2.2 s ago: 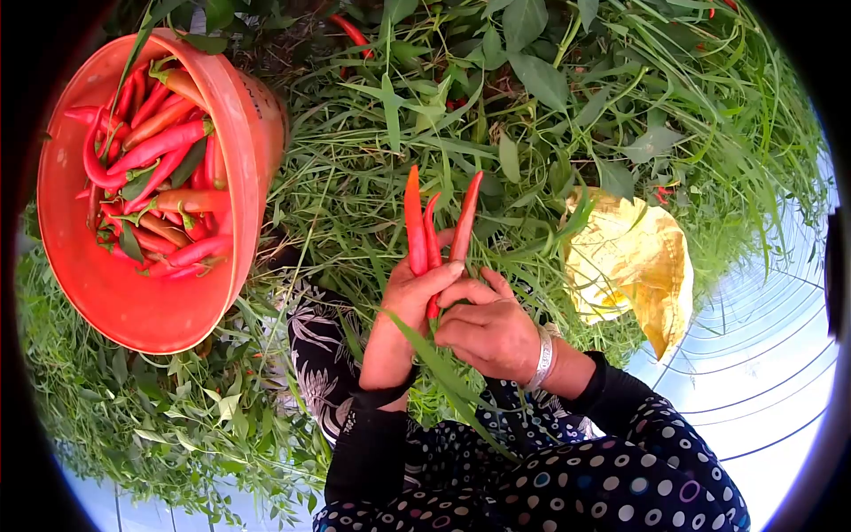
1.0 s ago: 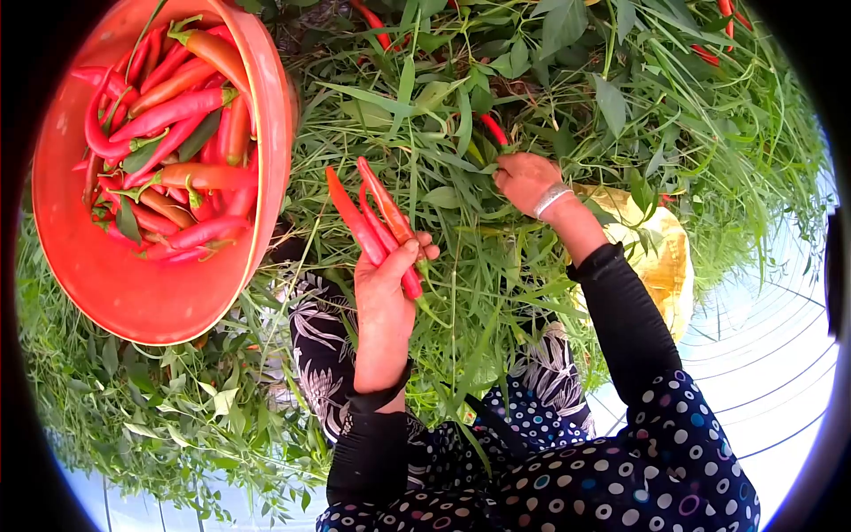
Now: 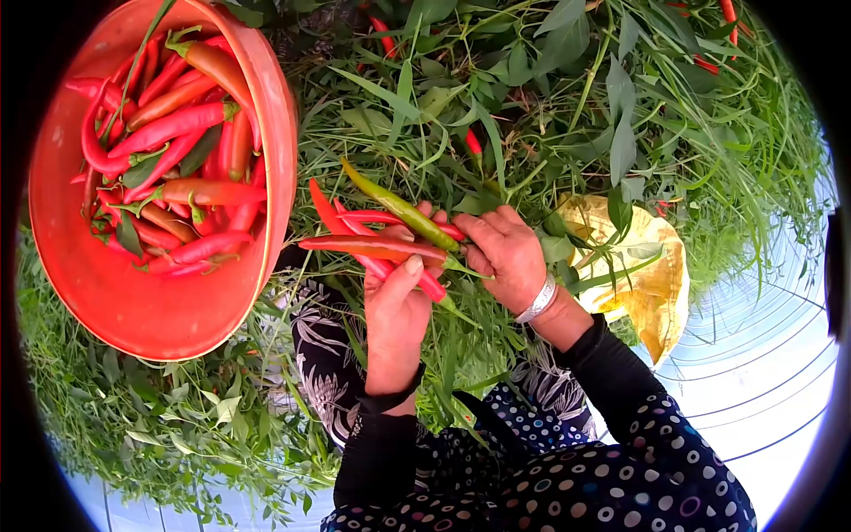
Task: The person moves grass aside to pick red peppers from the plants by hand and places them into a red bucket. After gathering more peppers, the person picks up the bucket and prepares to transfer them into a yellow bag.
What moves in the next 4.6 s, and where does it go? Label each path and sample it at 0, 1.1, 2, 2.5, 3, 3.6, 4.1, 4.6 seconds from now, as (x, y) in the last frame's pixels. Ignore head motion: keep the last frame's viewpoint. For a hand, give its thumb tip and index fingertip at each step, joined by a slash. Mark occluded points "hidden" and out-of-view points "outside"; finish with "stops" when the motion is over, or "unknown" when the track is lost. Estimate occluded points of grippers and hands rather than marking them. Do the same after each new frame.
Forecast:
bunch of red peppers: (378, 242) (360, 247) (383, 242) (386, 239) (394, 230) (384, 228) (384, 234) (363, 261)
green pepper: (399, 207) (475, 177) (475, 177) (475, 177) (475, 177) (475, 177) (475, 177) hidden
red pepper: (473, 142) (473, 142) (473, 142) hidden hidden (396, 207) (380, 211) hidden
left hand: (418, 261)/(406, 222) (355, 242)/(362, 231) (405, 253)/(409, 235) (414, 258)/(416, 236) (417, 253)/(409, 223) (413, 251)/(400, 222) (425, 250)/(395, 215) (421, 334)/(355, 218)
right hand: (474, 248)/(460, 220) (550, 197)/(550, 179) (492, 160)/(496, 153) (492, 159)/(503, 149) (480, 140)/(487, 138) (459, 238)/(450, 206) (472, 247)/(451, 224) (483, 193)/(459, 155)

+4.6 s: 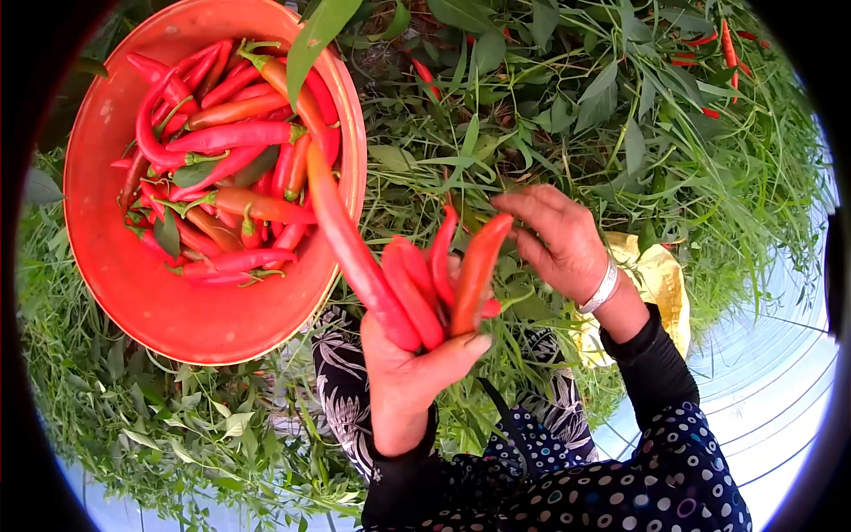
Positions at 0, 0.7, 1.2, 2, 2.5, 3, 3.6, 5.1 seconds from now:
bunch of red peppers: (415, 286) (207, 198) stops
long red pepper: hidden (462, 59) (462, 59) (471, 86) (425, 152) (421, 169) (374, 296) (382, 278)
slim orange-red pepper: hidden (413, 86) (413, 86) (413, 86) (413, 86) (410, 158) (372, 238) (371, 219)
left hand: (478, 345)/(423, 246) (419, 266)/(403, 220) (496, 278)/(474, 222) (483, 295)/(469, 250) (453, 288)/(429, 251) (449, 291)/(425, 255) (418, 286)/(377, 253) (436, 281)/(404, 252)
right hand: (516, 234)/(501, 200) (512, 163)/(507, 149) (548, 294)/(542, 277) (509, 103)/(505, 86) (448, 173)/(451, 153) (449, 174)/(447, 159) (429, 323)/(425, 295) (449, 265)/(446, 252)

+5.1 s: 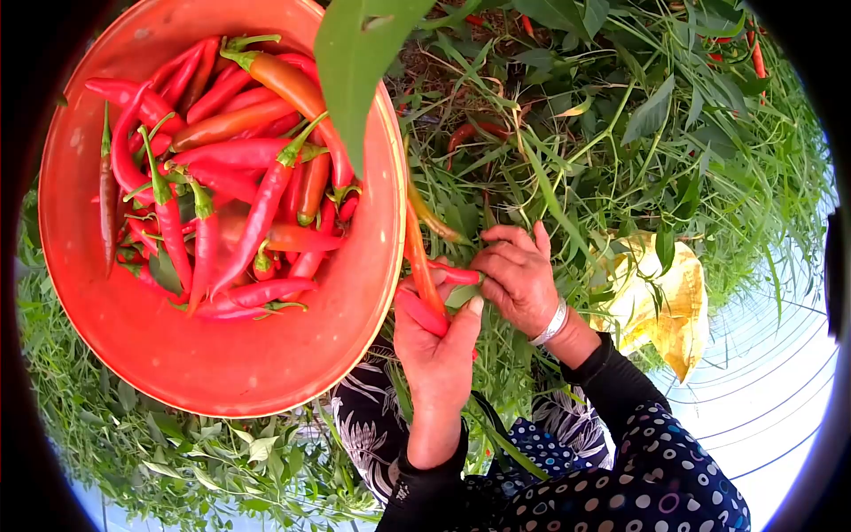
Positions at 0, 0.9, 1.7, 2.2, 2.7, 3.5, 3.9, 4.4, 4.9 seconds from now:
long red pepper: (423, 314) (427, 335) (421, 328) (422, 325) (426, 319) (425, 337) stops
slim orange-red pepper: (418, 259) (417, 270) (417, 272) (420, 257) (436, 249) (427, 259) (421, 260) (431, 244) hidden
small curved red pepper: (455, 274) (444, 273) (444, 275) (445, 271) (456, 267) (465, 283) (464, 282) (460, 271) (446, 252)
orange-brown pepper: (476, 130) (476, 130) (476, 130) (498, 107) (506, 163) (420, 320) (417, 318) (427, 300) (420, 310)
tapered red pepper: hidden hidden hidden hidden hidden hidden hidden (553, 64) (434, 294)
left hand: (475, 306)/(438, 275) (466, 303)/(439, 288) (458, 302)/(430, 268) (463, 304)/(438, 261) (477, 304)/(451, 277) (479, 321)/(454, 292) (480, 321)/(455, 288) (479, 312)/(445, 275) (474, 311)/(424, 260)
right hand: (481, 280)/(479, 266) (507, 266)/(493, 249) (523, 115)/(528, 113) (530, 130)/(535, 125) (534, 214)/(537, 187) (475, 35)/(472, 30) (476, 77)/(476, 74) (558, 82)/(551, 84) (487, 318)/(493, 283)

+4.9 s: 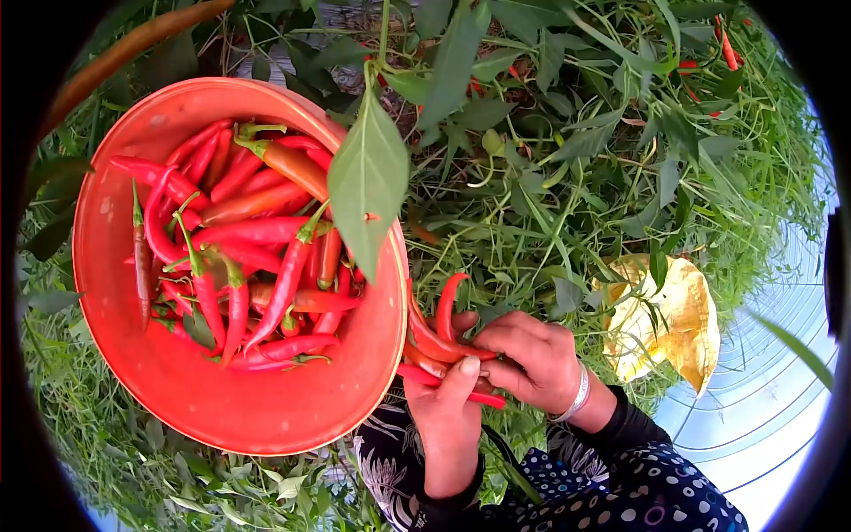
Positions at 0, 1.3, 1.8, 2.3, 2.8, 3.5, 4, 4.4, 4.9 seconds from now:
slim orange-red pepper: hidden (417, 294) (444, 290) hidden hidden hidden (422, 290) (422, 296) (437, 295)
small curved red pepper: (447, 306) (461, 301) (491, 299) hidden hidden hidden hidden hidden hidden
orange-brown pepper: (425, 359) (425, 342) (435, 324) (416, 340) (399, 353) (421, 335) (427, 345) (428, 361) (435, 399)
tapered red pepper: (439, 343) (440, 320) (469, 323) (459, 319) (458, 328) (454, 325) (451, 323) (450, 329) (470, 327)
short red pepper: hidden hidden (529, 271) (485, 316) (481, 318) (476, 314) (477, 313) (477, 318) (495, 319)
curved red pepper: hidden hidden hidden hidden (378, 23) (488, 208) (505, 184) (522, 159) (440, 77)
thick red pepper: hidden hidden hidden outside outside outside outside (461, 11) (489, 31)
left hand: (474, 356)/(429, 314) (477, 353)/(443, 313) (505, 353)/(466, 298) (499, 350)/(452, 290) (495, 361)/(456, 300) (493, 346)/(461, 306) (493, 352)/(458, 304) (493, 359)/(463, 313) (508, 358)/(473, 305)
right hand: (487, 360)/(488, 330) (535, 161)/(537, 127) (558, 270)/(556, 248) (460, 122)/(432, 121) (412, 69)/(410, 66) (490, 137)/(478, 134) (522, 204)/(520, 175) (524, 80)/(517, 33) outside

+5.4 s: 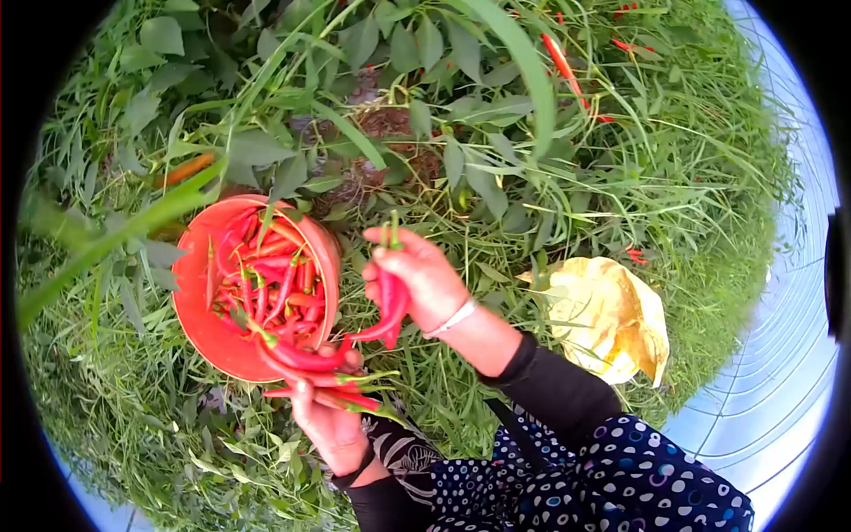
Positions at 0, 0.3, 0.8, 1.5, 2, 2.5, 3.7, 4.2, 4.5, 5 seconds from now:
yellow bag: (601, 317) (601, 317) (610, 320) (609, 416) (619, 396) (654, 375) (629, 340) stops
curved orange pepper: hidden hidden hidden hidden hidden hidden (605, 111) (685, 136) (737, 209) (620, 145)
long curved red pepper: hidden hidden hidden hidden hidden hidden (563, 103) (590, 118) (589, 130) (615, 138)
leafy pepper branch: hidden hidden hidden hidden hidden hidden (626, 244) (626, 249) (618, 273) (590, 282)
left hand: (299, 382)/(304, 337) (220, 374)/(235, 352) (402, 426)/(386, 406) (519, 403)/(496, 387) (619, 325)/(597, 312) (607, 272)/(599, 255) (609, 141)/(587, 129) (635, 188)/(614, 145) (625, 178)/(600, 156) (595, 217)/(595, 183)
right hand: (377, 252)/(366, 231) (349, 279)/(356, 227) (610, 298)/(619, 268) (608, 486)/(607, 488) (608, 436)/(604, 426) (627, 390)/(623, 377) (673, 146)/(655, 136) (652, 163)/(631, 147) (697, 212)/(679, 191) (614, 169)/(619, 135)

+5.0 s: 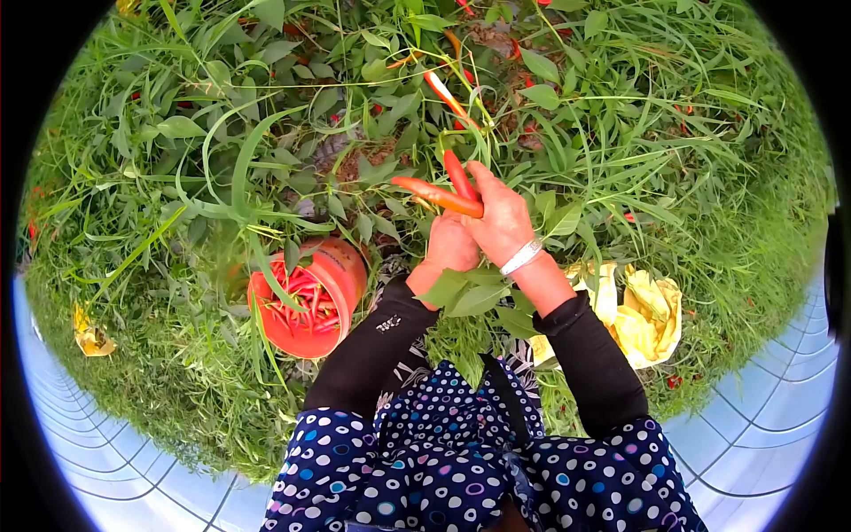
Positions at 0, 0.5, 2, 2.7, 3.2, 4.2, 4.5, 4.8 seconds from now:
curved orange pepper: (441, 197) (591, 232) (463, 133) (441, 152) (426, 144) (415, 189) (414, 195) (428, 211)
long curved red pepper: (459, 177) (544, 219) (454, 116) (433, 131) (422, 129) (414, 168) (416, 176) (435, 197)
leafy pepper branch: (481, 290) (465, 288) (466, 269) hidden hidden hidden hidden hidden
orange pepper with white patch: (447, 97) (447, 97) (447, 97) (424, 108) (421, 128) (420, 118) (410, 133) (418, 153)
left hand: (483, 234)/(484, 200) (462, 233)/(463, 217) (408, 253)/(430, 233) (418, 126)/(420, 120) (411, 154)/(411, 149) (427, 144)/(404, 129) (410, 160)/(393, 136) (425, 179)/(417, 164)
right hand: (462, 206)/(473, 164) (526, 286)/(530, 285) (467, 156)/(468, 145) (449, 166)/(449, 151) (433, 168)/(439, 152) (433, 210)/(432, 194) (439, 215)/(438, 201) (447, 236)/(453, 224)

